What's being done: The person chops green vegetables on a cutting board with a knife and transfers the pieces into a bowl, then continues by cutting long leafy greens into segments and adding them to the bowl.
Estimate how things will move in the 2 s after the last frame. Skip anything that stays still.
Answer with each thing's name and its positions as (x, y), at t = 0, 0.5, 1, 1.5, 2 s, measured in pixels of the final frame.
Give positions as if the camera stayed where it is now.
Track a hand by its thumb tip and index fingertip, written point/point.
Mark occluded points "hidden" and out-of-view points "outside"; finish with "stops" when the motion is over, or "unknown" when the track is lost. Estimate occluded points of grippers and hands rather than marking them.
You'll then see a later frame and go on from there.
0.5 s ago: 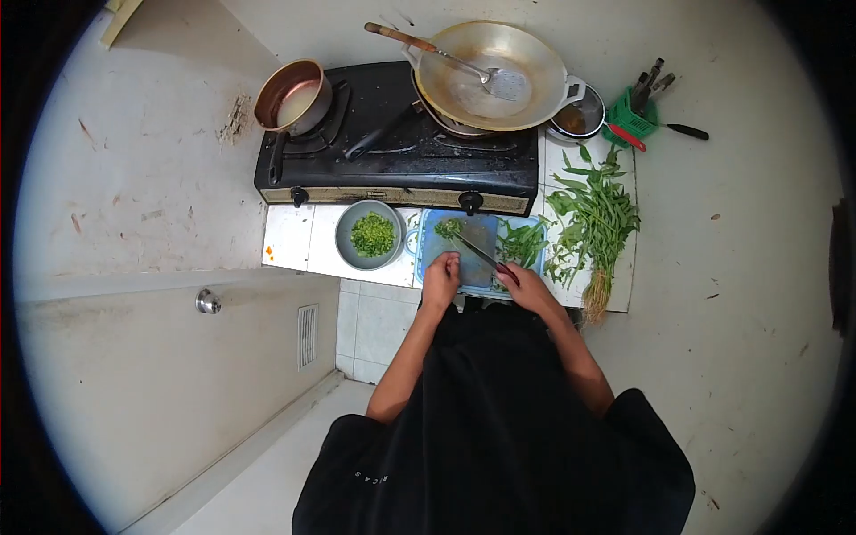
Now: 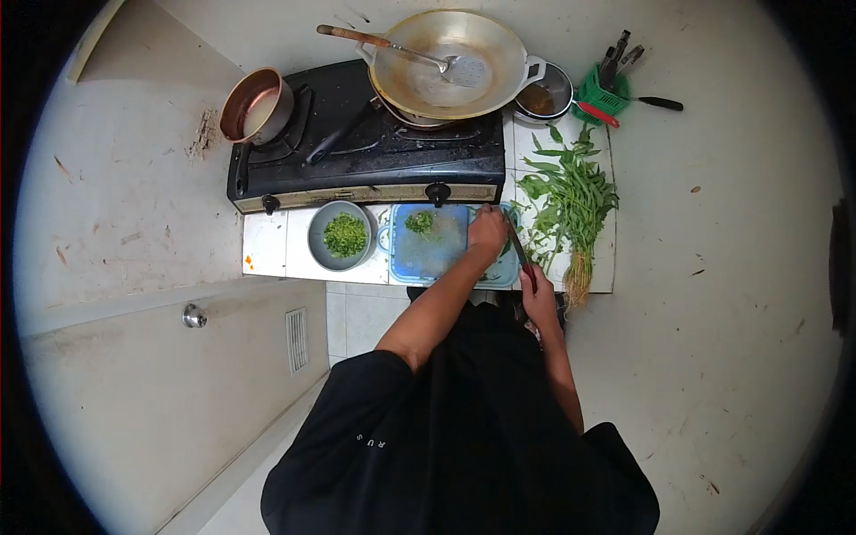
small bunch of green leaves: (506, 230) (498, 234) (496, 234) (500, 236) (484, 234)
left hand: (502, 220)/(497, 213) (486, 217)/(487, 216) (489, 216)/(481, 214) (489, 218)/(485, 213) (467, 217)/(467, 219)
right hand: (522, 269)/(523, 271) (530, 268)/(531, 268) (518, 253)/(520, 252) stops

